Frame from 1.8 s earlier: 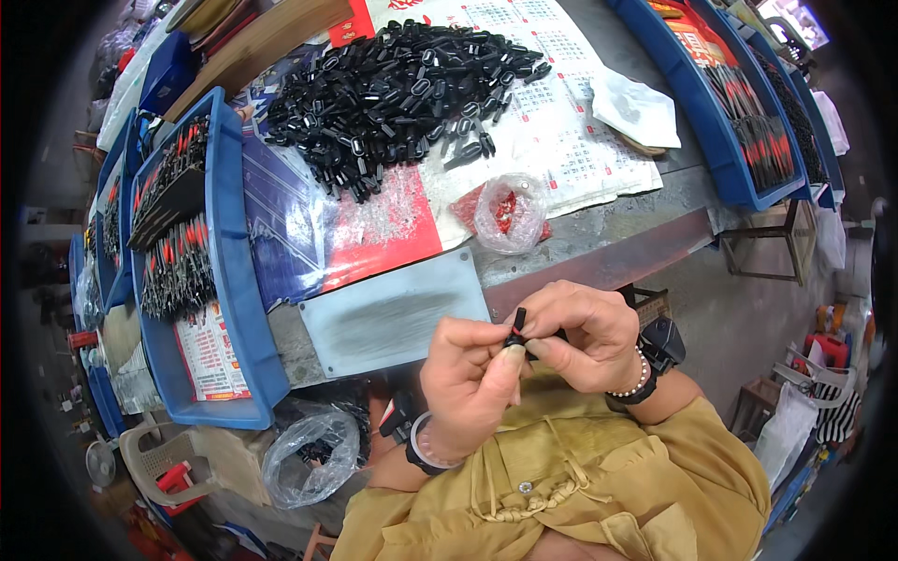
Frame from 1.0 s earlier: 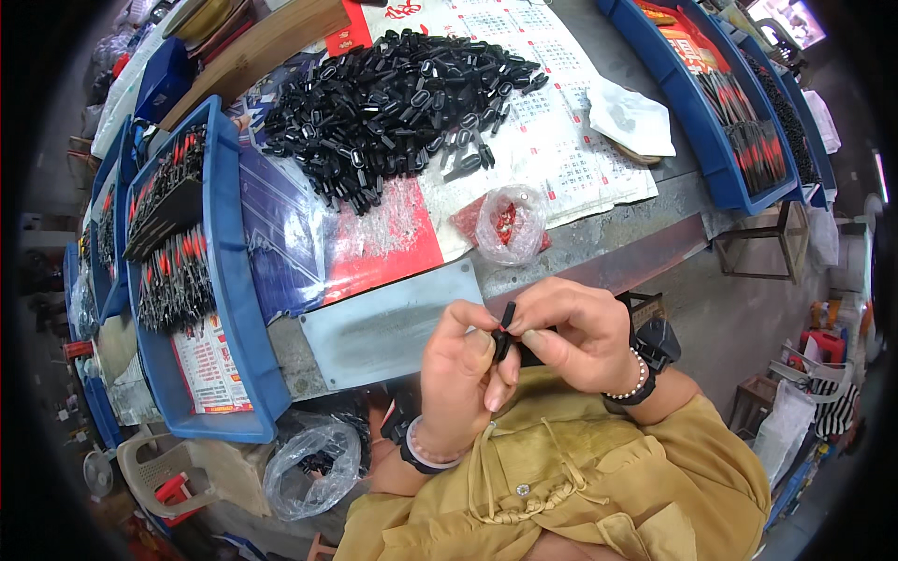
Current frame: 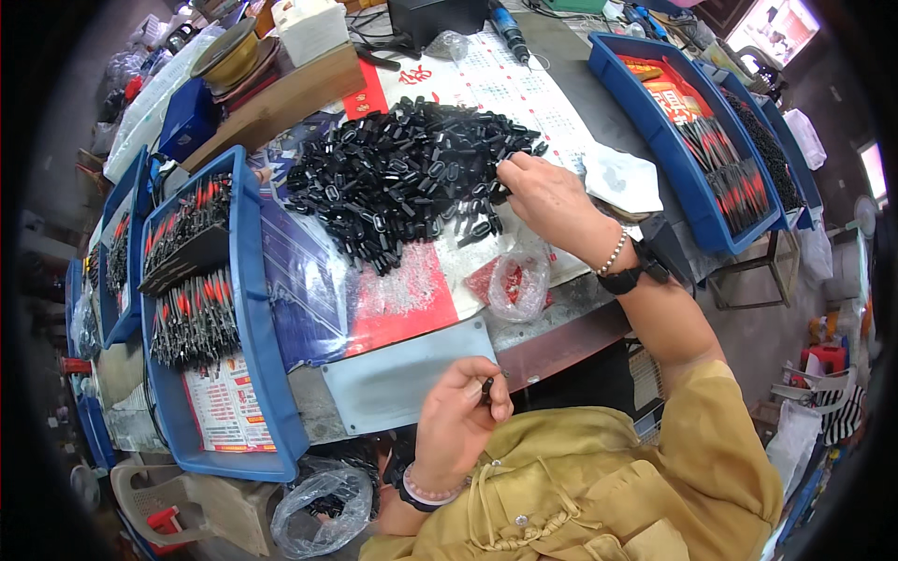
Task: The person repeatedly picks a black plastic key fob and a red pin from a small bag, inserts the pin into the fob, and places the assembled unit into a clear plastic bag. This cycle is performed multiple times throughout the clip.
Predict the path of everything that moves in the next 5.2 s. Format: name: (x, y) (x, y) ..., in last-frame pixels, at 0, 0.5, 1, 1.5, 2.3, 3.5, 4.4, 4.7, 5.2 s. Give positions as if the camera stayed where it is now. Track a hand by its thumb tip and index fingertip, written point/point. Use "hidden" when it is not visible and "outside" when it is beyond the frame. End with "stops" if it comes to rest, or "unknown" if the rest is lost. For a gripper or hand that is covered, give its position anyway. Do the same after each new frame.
black plastic fob: (487, 390) (486, 391) (485, 391) (484, 392) (487, 396) (503, 415) (494, 400) (492, 392) hidden
black plastic fob: (502, 188) (528, 368) (512, 374) (509, 374) (513, 372) (525, 381) (523, 368) (517, 362) (506, 354)
small red ring: hidden hidden hidden hidden (509, 320) (529, 365) (526, 360) (519, 354) (506, 354)
left hand: (472, 379)/(487, 376) (492, 376)/(494, 359) (510, 387)/(515, 366) (507, 388)/(512, 370) (511, 383)/(507, 364) (531, 396)/(512, 365) (519, 385)/(503, 357) (517, 380)/(501, 354) (496, 360)/(506, 334)
right hand: (517, 195)/(512, 186) (537, 365)/(522, 352) (541, 289)/(535, 277) (517, 284)/(517, 277) (523, 319)/(520, 316) (534, 373)/(537, 362) (535, 376)/(531, 365) (540, 362)/(535, 350) (537, 271)/(536, 259)

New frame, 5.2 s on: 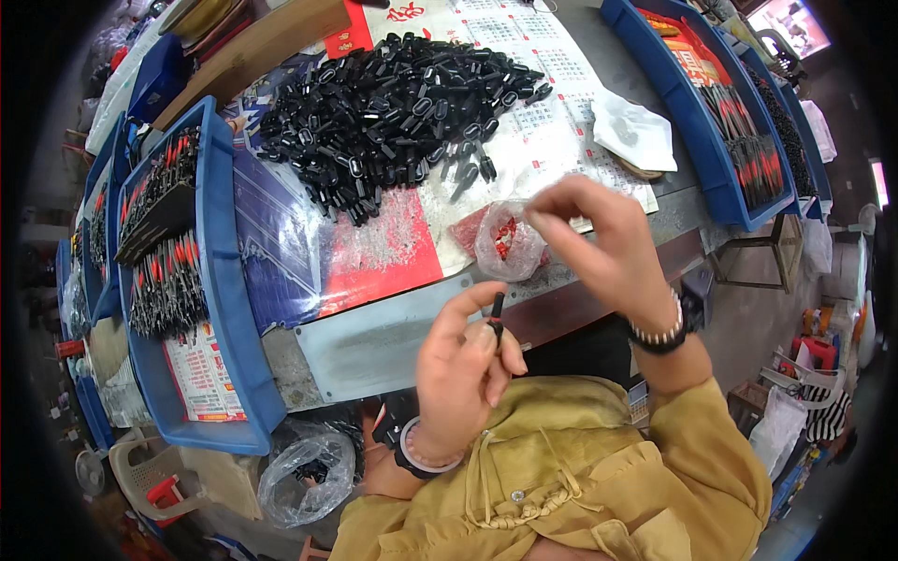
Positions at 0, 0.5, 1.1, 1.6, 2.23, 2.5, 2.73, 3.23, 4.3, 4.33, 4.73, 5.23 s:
black plastic fob: (495, 321) (468, 376) (490, 361) (458, 340) (449, 303) (457, 306) (460, 306) hidden hidden hidden hidden hidden
black plastic fob: hidden (507, 172) (541, 328) (498, 307) (492, 268) (502, 270) (503, 269) (504, 260) stops
left hand: (483, 327)/(496, 297) (439, 313)/(467, 337) (529, 345)/(530, 307) (493, 324)/(505, 305) (485, 281)/(496, 263) (496, 286)/(496, 266) (497, 285)/(496, 263) (499, 277)/(496, 257) stops
right hand: (536, 226)/(534, 212) (524, 197)/(517, 173) (555, 321)/(543, 311) (504, 243)/(508, 236) (518, 231)/(523, 223) (517, 227)/(515, 220) (510, 217)/(509, 214) (513, 223)/(505, 229) (521, 215)/(505, 218) (521, 216)/(505, 219) (521, 223)/(507, 227) (523, 228)/(507, 224)

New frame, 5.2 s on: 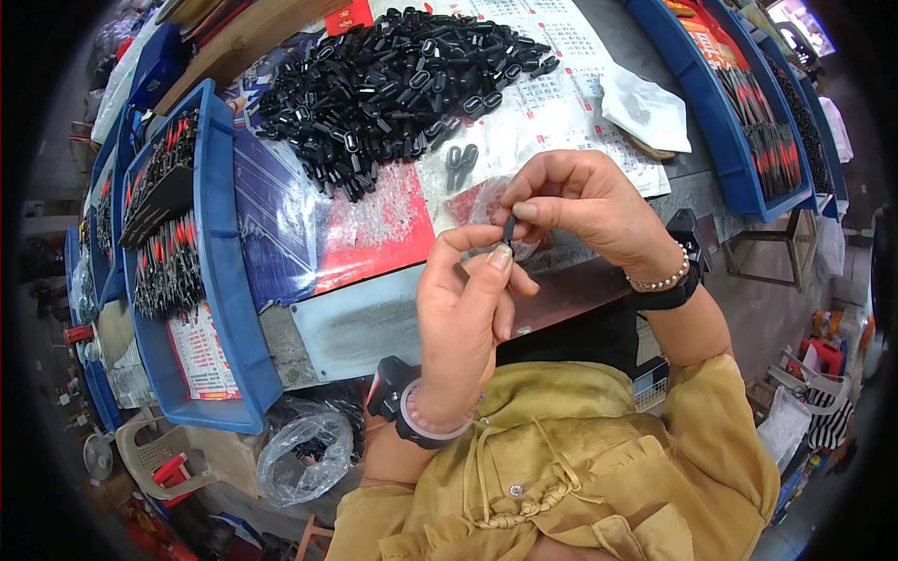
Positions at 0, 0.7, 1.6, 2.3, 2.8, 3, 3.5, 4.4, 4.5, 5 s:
black plastic fob: (507, 236) (503, 241) (510, 245) (521, 269) (520, 279) (525, 292) (523, 292) (502, 277) (497, 271) (465, 291)
small red ring: (512, 212) (513, 210) (513, 221) (526, 243) (528, 251) (529, 269) (526, 281) (502, 280) (497, 273) hidden
left hand: (497, 249)/(497, 231) (495, 261)/(494, 237) (500, 258)/(502, 242) (512, 285)/(508, 264) (512, 293)/(506, 269) (521, 309)/(511, 266) (528, 318)/(509, 284) (490, 295)/(483, 276) (480, 290)/(478, 272) (442, 298)/(452, 273)
right hand: (522, 204)/(506, 200) (528, 212)/(511, 197) (529, 217)/(514, 203) (538, 237)/(525, 231) (533, 247)/(522, 242) (540, 268)/(533, 257) (533, 288)/(535, 276) (526, 307)/(523, 299) (526, 277)/(525, 266) (487, 265)/(483, 254)

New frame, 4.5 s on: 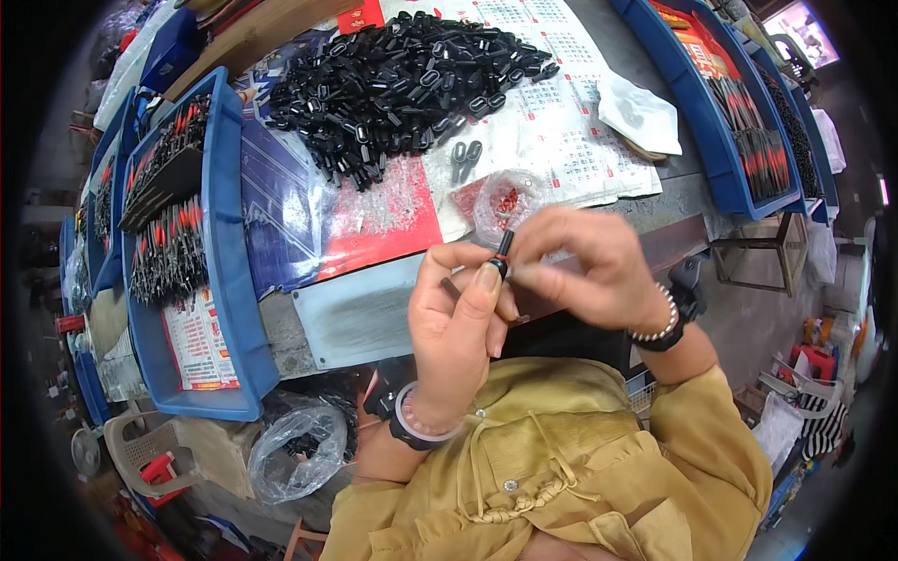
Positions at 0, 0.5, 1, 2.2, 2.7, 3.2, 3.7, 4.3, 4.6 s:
black plastic fob: (501, 255) (471, 272) (457, 280) (454, 292) (452, 238) (477, 256) (475, 258) (487, 292) (486, 287)
black plastic fob: (471, 158) (471, 158) (472, 159) (486, 290) (488, 234) (516, 255) (522, 253) (522, 272) (523, 265)
small red ring: hidden hidden hidden hidden hidden (520, 217) (522, 222) (521, 256) (524, 254)
left hand: (485, 272)/(482, 256) (448, 278)/(458, 256) (435, 289)/(467, 256) (476, 291)/(496, 281) (472, 238)/(500, 222) (501, 257)/(519, 243) (506, 261)/(513, 247) (521, 289)/(508, 246) (524, 290)/(510, 255)
right hand: (529, 261)/(527, 250) (493, 245)/(489, 237) (489, 154)/(481, 143) (520, 212)/(520, 203) (508, 213)/(514, 202) (530, 206)/(525, 205) (531, 213)/(517, 216) (534, 261)/(533, 250) (533, 271)/(541, 256)

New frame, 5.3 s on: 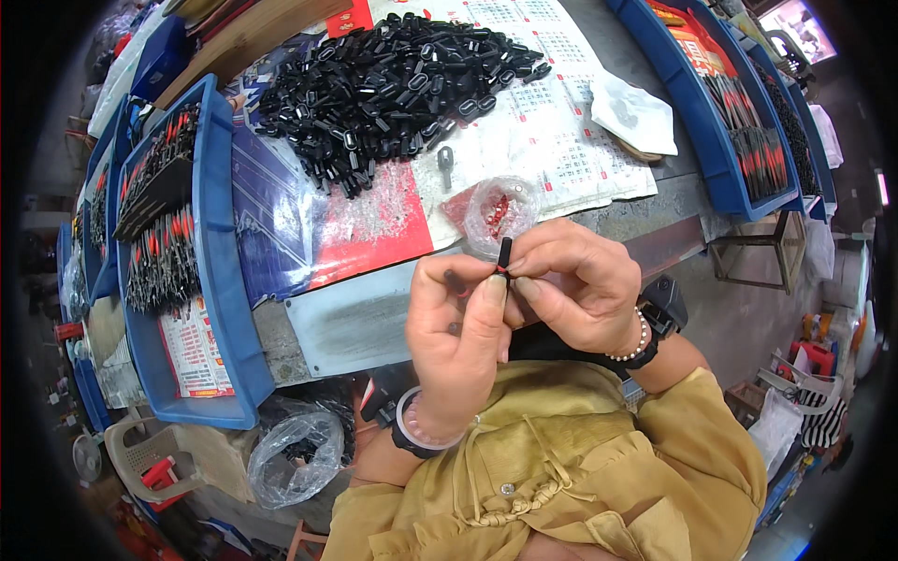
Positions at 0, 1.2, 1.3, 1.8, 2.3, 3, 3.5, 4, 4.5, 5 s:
black plastic fob: (502, 262) (436, 261) (464, 262) (424, 284) hidden hidden hidden hidden hidden hidden
black plastic fob: (445, 165) (490, 220) (502, 234) (456, 260) (467, 269) (490, 264) (498, 271) (500, 279) (508, 287) (510, 287)
small red ring: hidden hidden hidden hidden hidden (502, 201) (503, 243) (505, 251) (515, 261) (516, 263)
left hand: (491, 279)/(487, 266) (469, 255)/(471, 230) (495, 260)/(490, 237) (455, 276)/(459, 254) (464, 286)/(472, 264) (485, 281)/(490, 260) (496, 287)/(498, 268) (500, 298)/(500, 281) (509, 306)/(506, 286) (510, 308)/(505, 286)
right hand: (527, 280)/(523, 265) (495, 217)/(481, 206) (503, 230)/(491, 222) (517, 214)/(516, 204) (507, 213)/(510, 204) (510, 192)/(506, 194) (511, 235)/(498, 234) (516, 249)/(503, 245) (525, 256)/(508, 253) (525, 263)/(510, 258)

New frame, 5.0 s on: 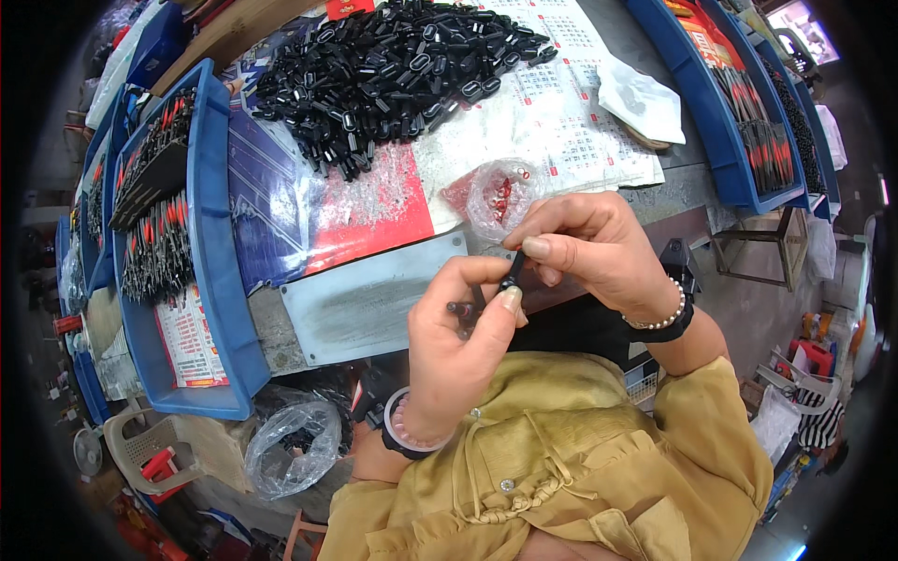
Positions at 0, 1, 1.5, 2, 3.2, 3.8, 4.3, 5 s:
black plastic fob: (514, 273) (513, 265) (504, 267) (480, 267) (488, 272) hidden hidden hidden
small red ring: (521, 248) (517, 239) (505, 242) (482, 237) (491, 244) hidden hidden hidden
left hand: (514, 295)/(509, 272) (513, 289)/(498, 243) (503, 291)/(483, 241) (475, 285)/(454, 233) (483, 298)/(462, 245) (486, 298)/(459, 253) (489, 285)/(468, 249) (488, 292)/(469, 269)
right hand: (530, 248)/(514, 243) (521, 261)/(530, 236) (513, 267)/(521, 249) (494, 263)/(495, 218) (514, 266)/(511, 242) (509, 269)/(507, 248) (515, 258)/(508, 241) (523, 281)/(512, 271)

